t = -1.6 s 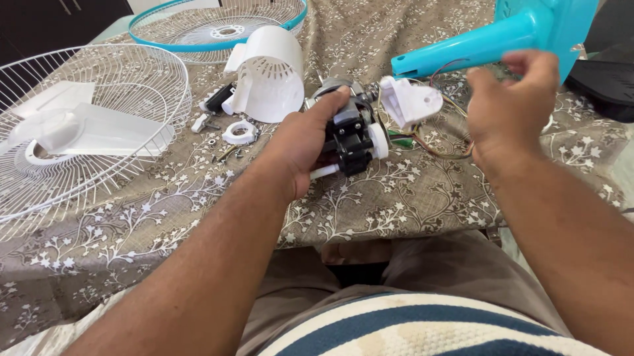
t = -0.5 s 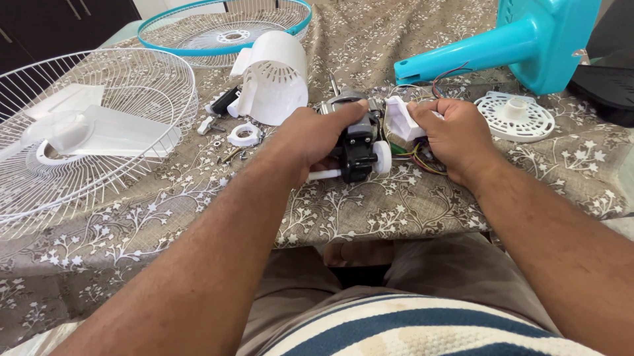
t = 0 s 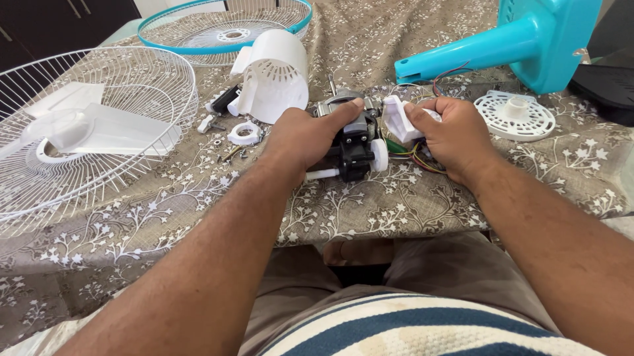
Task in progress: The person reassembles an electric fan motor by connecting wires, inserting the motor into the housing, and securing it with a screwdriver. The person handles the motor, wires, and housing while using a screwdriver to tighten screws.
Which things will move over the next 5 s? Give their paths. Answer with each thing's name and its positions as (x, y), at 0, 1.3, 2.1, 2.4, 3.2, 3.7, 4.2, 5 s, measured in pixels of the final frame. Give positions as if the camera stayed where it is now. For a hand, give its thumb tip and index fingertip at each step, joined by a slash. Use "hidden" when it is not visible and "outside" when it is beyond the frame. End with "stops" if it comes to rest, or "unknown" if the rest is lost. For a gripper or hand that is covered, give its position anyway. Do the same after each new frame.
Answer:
left hand: (360, 107)/(322, 142) (302, 162)/(294, 183) (305, 169)/(299, 156) (306, 181)/(298, 171) (304, 165)/(294, 175) (306, 161)/(298, 177) (309, 164)/(291, 187) (330, 105)/(321, 150)
right hand: (408, 108)/(407, 115) (415, 120)/(413, 115) (406, 150)/(407, 112) (406, 148)/(406, 111) (405, 139)/(405, 119) (406, 139)/(405, 119) (411, 115)/(409, 113) (367, 133)/(373, 157)

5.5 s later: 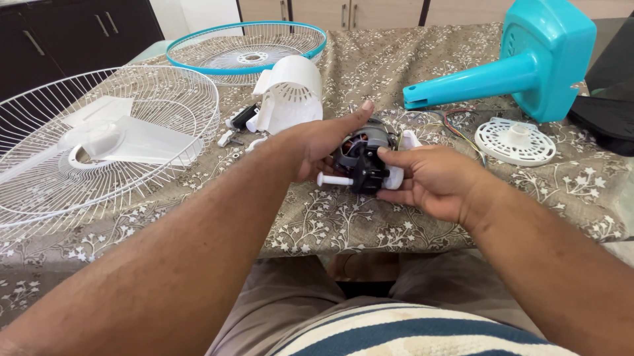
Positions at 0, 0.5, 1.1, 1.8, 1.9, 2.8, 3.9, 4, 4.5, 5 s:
fan motor assembly with white bracket and wires: (367, 153) (363, 148) (373, 163) (385, 146) (385, 146) (389, 142) (393, 135) (388, 138) (375, 148) (392, 121)
white plastic motor housing: (292, 92) (292, 92) (292, 92) (298, 66) (299, 50) (320, 107) (322, 101) (324, 102) (331, 96) (276, 109)
left hand: (370, 106)/(370, 148) (368, 111)/(367, 136) (382, 118)/(357, 154) (263, 50)/(271, 28) (255, 46)/(261, 34) (294, 106)/(317, 109) (340, 105)/(316, 106) (343, 105)/(322, 105) (339, 89)/(323, 96) (287, 82)/(293, 104)
right hand: (385, 148)/(376, 156) (417, 134)/(416, 147) (392, 138)/(375, 160) (418, 130)/(382, 153) (420, 130)/(382, 152) (428, 119)/(384, 139) (418, 135)/(385, 139) (413, 137)/(383, 144) (399, 143)/(378, 152) (411, 131)/(390, 120)

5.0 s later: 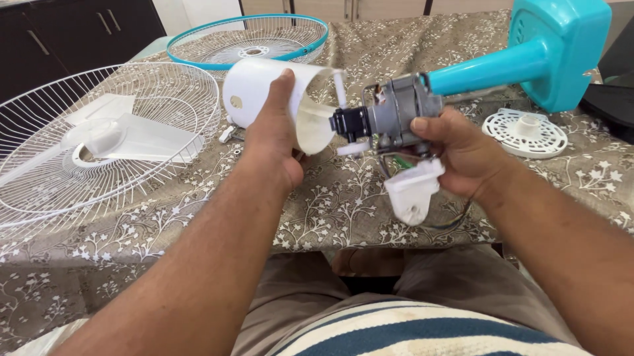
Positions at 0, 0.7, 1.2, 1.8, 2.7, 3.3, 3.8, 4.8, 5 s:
fan motor assembly with white bracket and wires: (396, 112) (381, 126) (375, 131) (362, 134) (392, 145) (387, 145) (387, 153) (391, 158) (384, 157)
white plastic motor housing: (277, 102) (292, 91) (324, 103) (321, 107) (349, 94) (346, 99) (351, 114) (359, 114) (357, 116)
left hand: (288, 74)/(295, 97) (326, 67)/(291, 109) (341, 80)/(355, 104) (325, 92)/(344, 103) (383, 99)/(322, 120) (373, 101)/(275, 87) (364, 99)/(293, 78) (367, 98)/(300, 79) (357, 101)/(303, 98)
right hand: (415, 122)/(394, 112) (371, 162)/(405, 90) (380, 150)/(390, 105) (389, 144)/(373, 104) (414, 120)/(380, 143) (413, 114)/(373, 141) (394, 140)/(381, 144) (410, 130)/(390, 132) (395, 136)/(382, 143)

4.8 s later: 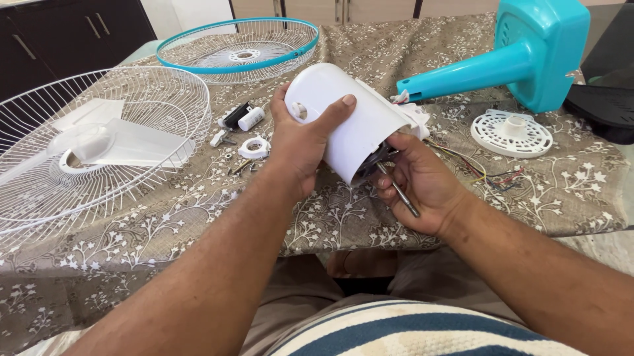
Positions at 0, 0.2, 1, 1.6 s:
fan motor assembly with white bracket and wires: (376, 161) (369, 161) (350, 142) (341, 129)
white plastic motor housing: (342, 119) (341, 121) (318, 111) (304, 109)
left hand: (351, 103)/(284, 84) (341, 106)/(288, 102) (289, 100)/(327, 102) (283, 100)/(314, 100)
right hand: (393, 134)/(375, 136) (380, 140)/(367, 147) (355, 151)/(347, 136) (352, 151)/(358, 105)

